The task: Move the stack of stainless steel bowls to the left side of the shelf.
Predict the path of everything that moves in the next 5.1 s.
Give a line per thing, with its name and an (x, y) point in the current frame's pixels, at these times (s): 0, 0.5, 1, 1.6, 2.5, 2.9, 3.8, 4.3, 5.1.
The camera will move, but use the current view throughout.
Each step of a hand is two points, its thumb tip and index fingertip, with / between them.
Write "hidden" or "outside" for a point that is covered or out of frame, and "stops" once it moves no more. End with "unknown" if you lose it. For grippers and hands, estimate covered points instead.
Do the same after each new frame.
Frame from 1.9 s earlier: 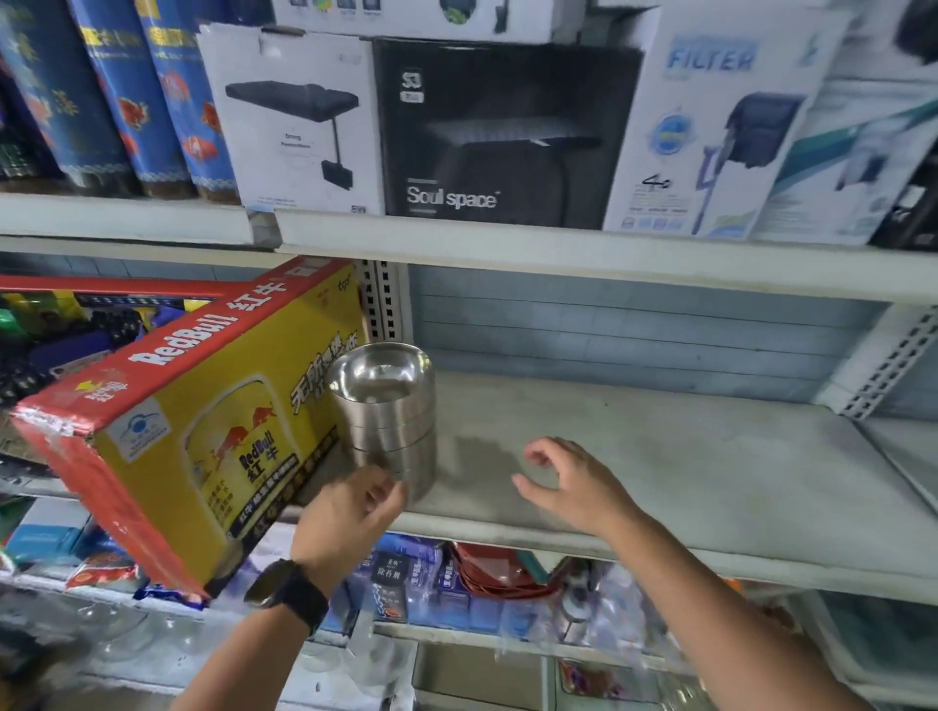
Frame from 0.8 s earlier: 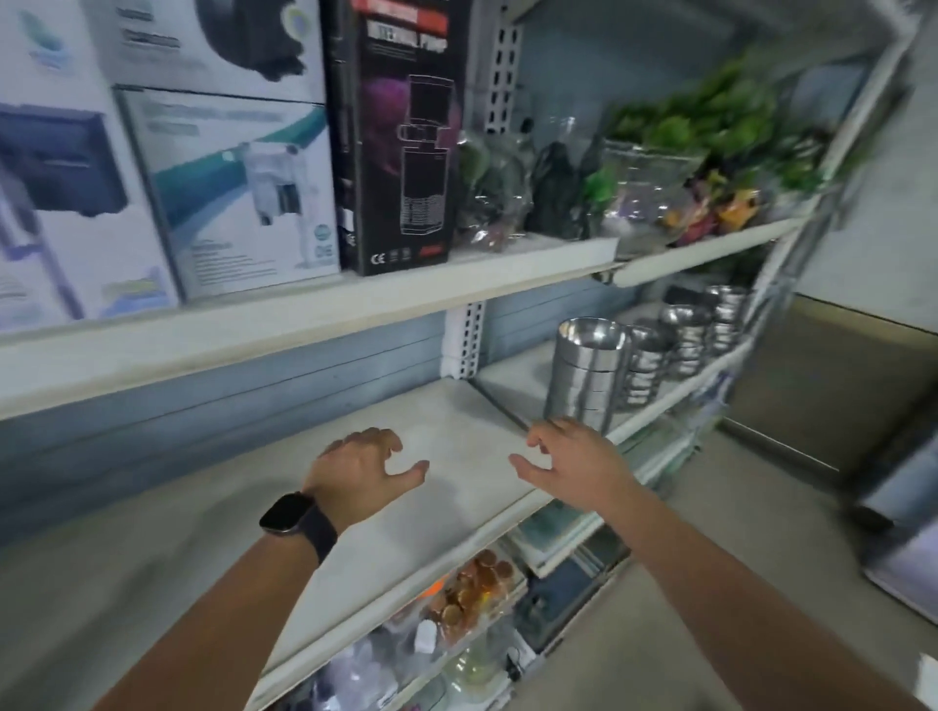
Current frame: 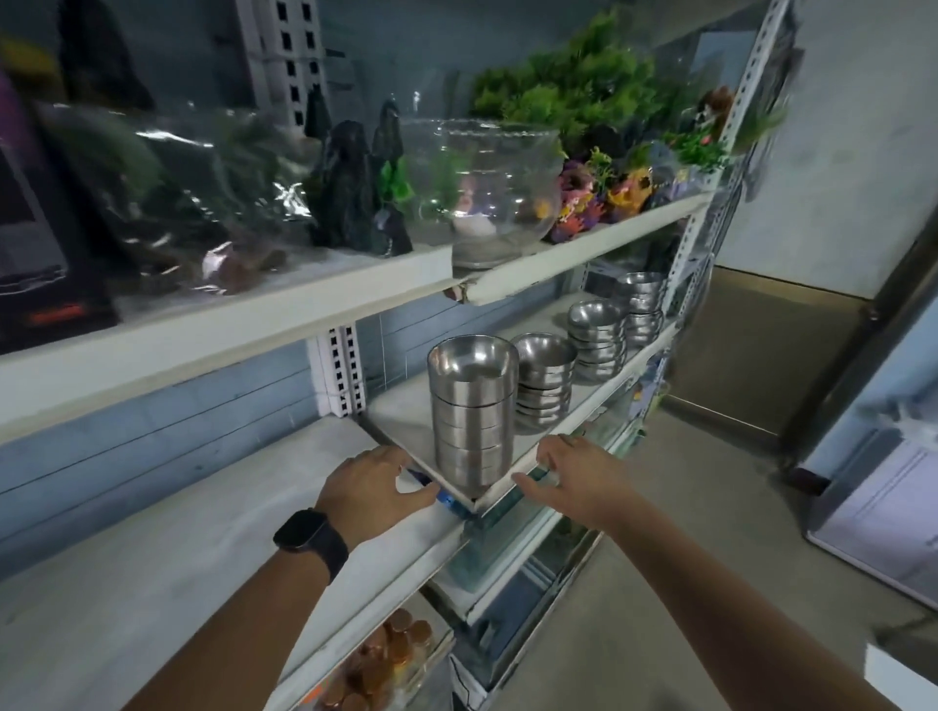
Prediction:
stack of large steel bowls: (473, 412) (473, 412) (475, 407) (471, 404) (271, 505) outside outside outside outside
left hand: (440, 487)/(414, 475) (466, 468)/(428, 446) (484, 473)/(438, 402) (488, 467)/(446, 404) (322, 579)/(226, 531) outside outside outside outside
right hand: (517, 473)/(544, 458) (522, 447)/(540, 430) (496, 468)/(503, 388) (502, 460)/(495, 387) (335, 574)/(296, 469) outside/(86, 632) outside outside outside

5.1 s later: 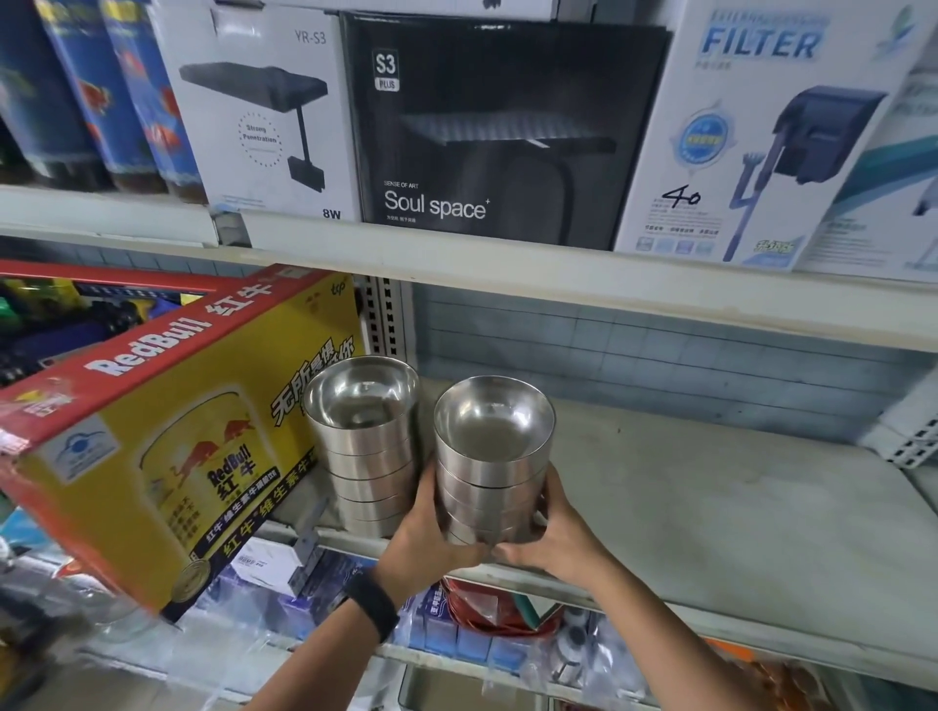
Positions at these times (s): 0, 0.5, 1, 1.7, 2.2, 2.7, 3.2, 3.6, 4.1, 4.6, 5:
left hand: (502, 552)/(445, 453) (504, 553)/(444, 456) (502, 550)/(444, 452) (496, 548)/(440, 451) (496, 549)/(439, 453) (500, 550)/(438, 451) (488, 552)/(432, 461) (480, 540)/(436, 503) (624, 592)/(572, 563) (874, 588)/(810, 529) outside
right hand: (488, 555)/(524, 456) (484, 555)/(525, 457) (482, 556)/(523, 457) (503, 495)/(554, 397) (498, 488)/(525, 402) (485, 564)/(528, 457) (485, 559)/(526, 468) (519, 553)/(546, 484) (721, 593)/(729, 566) outside outside

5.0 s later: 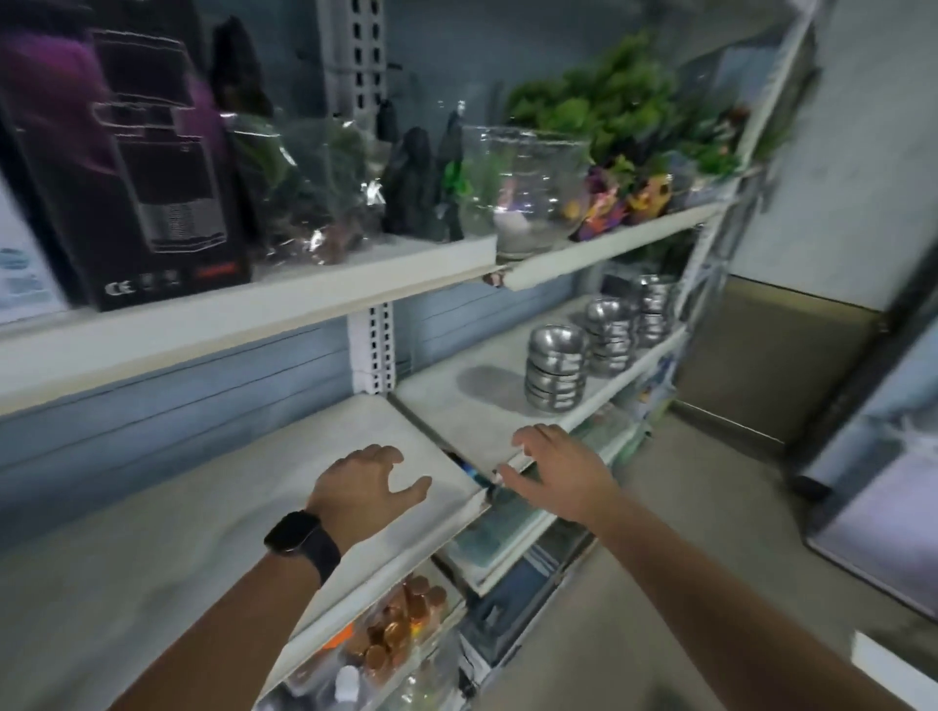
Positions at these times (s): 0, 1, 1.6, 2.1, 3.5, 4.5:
stack of small steel bowls: (555, 368) (555, 368) (555, 368) (550, 371) (399, 485) (154, 615)
left hand: (428, 476)/(403, 454) (575, 408)/(540, 397) (566, 397)/(517, 351) (574, 403)/(527, 362) (449, 534)/(350, 499) (220, 683)/(44, 668)
right hand: (502, 467)/(515, 443) (616, 399)/(624, 389) (584, 391)/(591, 336) (579, 397)/(569, 343) (467, 522)/(410, 443) (249, 657)/(170, 547)

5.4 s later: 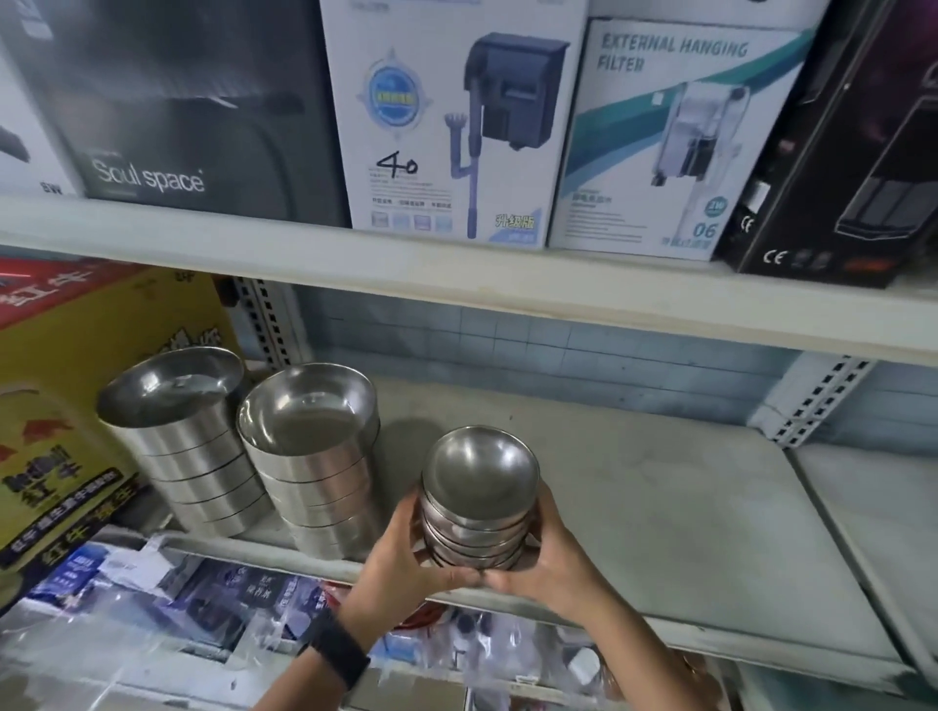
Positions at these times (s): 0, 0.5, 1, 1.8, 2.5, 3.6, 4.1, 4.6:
stack of small steel bowls: (478, 497) (471, 494) (461, 492) (457, 490) (458, 489) (432, 485) stops
left hand: (478, 585)/(432, 506) (472, 581)/(421, 491) (456, 577)/(408, 480) (451, 568)/(400, 476) (451, 570)/(399, 476) (467, 587)/(416, 603) (679, 599)/(623, 570) (895, 576)/(824, 530)
right hand: (477, 577)/(516, 469) (471, 576)/(507, 467) (453, 575)/(497, 467) (454, 576)/(487, 473) (448, 573)/(485, 481) (533, 576)/(544, 512) (734, 593)/(731, 553) outside

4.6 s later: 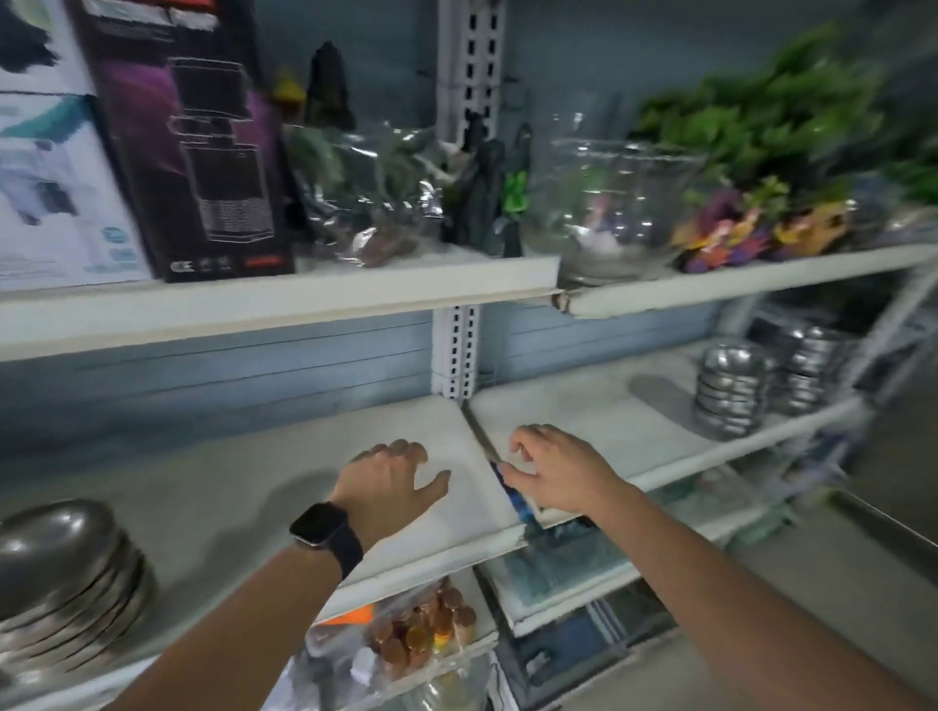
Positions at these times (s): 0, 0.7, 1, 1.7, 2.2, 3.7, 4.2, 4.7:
stack of small steel bowls: (731, 390) (731, 390) (731, 390) (731, 390) (731, 390) (613, 401) (514, 456) (381, 503)
left hand: (449, 468)/(425, 455) (614, 459)/(594, 430) (699, 454)/(668, 431) (735, 420)/(697, 401) (744, 422)/(715, 372) (635, 455)/(583, 404) (547, 519)/(474, 471) (417, 572)/(332, 523)
right hand: (500, 464)/(517, 453) (661, 468)/(678, 459) (744, 466)/(757, 459) (788, 417)/(803, 422) (769, 405)/(786, 370) (654, 445)/(628, 375) (563, 513)/(528, 429) (433, 569)/(395, 469)

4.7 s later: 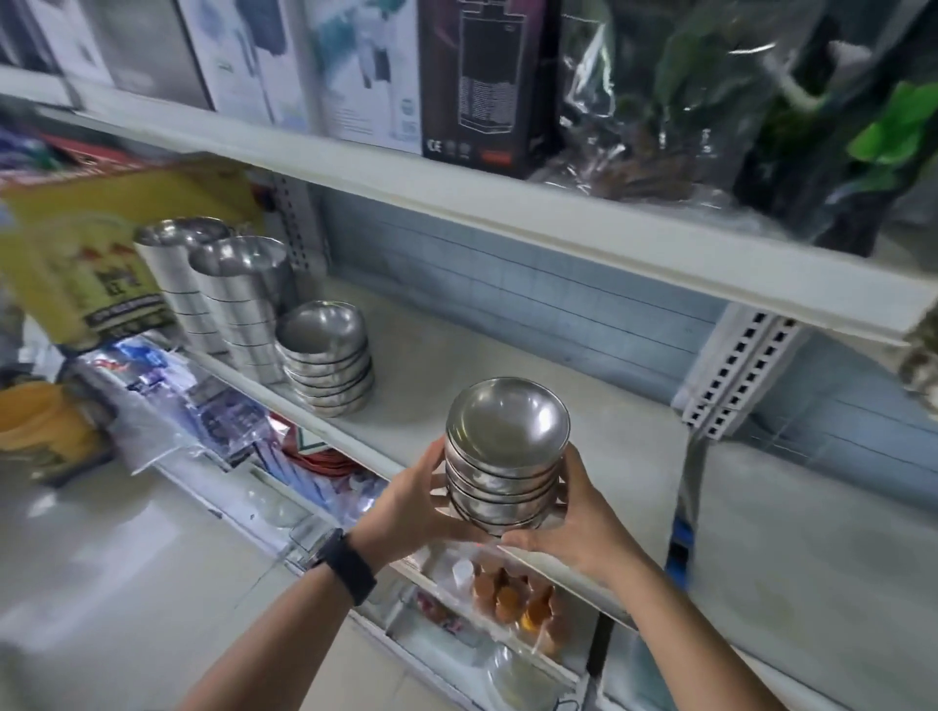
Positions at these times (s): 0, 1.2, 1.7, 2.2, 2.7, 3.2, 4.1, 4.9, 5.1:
stack of small steel bowls: (504, 453) (442, 407) (446, 408) (440, 403) stops
left hand: (487, 533)/(461, 436) (398, 461)/(419, 398) (397, 462)/(413, 379) (398, 458)/(412, 373) (397, 454)/(413, 379) (400, 453)/(403, 357) (391, 442)/(410, 380) (400, 455)/(402, 371) (400, 455)/(405, 370)
right hand: (501, 544)/(540, 436) (404, 463)/(473, 399) (412, 471)/(469, 411) (405, 459)/(468, 392) (393, 444)/(472, 378) (402, 453)/(479, 377) (403, 439)/(473, 369) (413, 459)/(483, 385) (413, 459)/(487, 380)

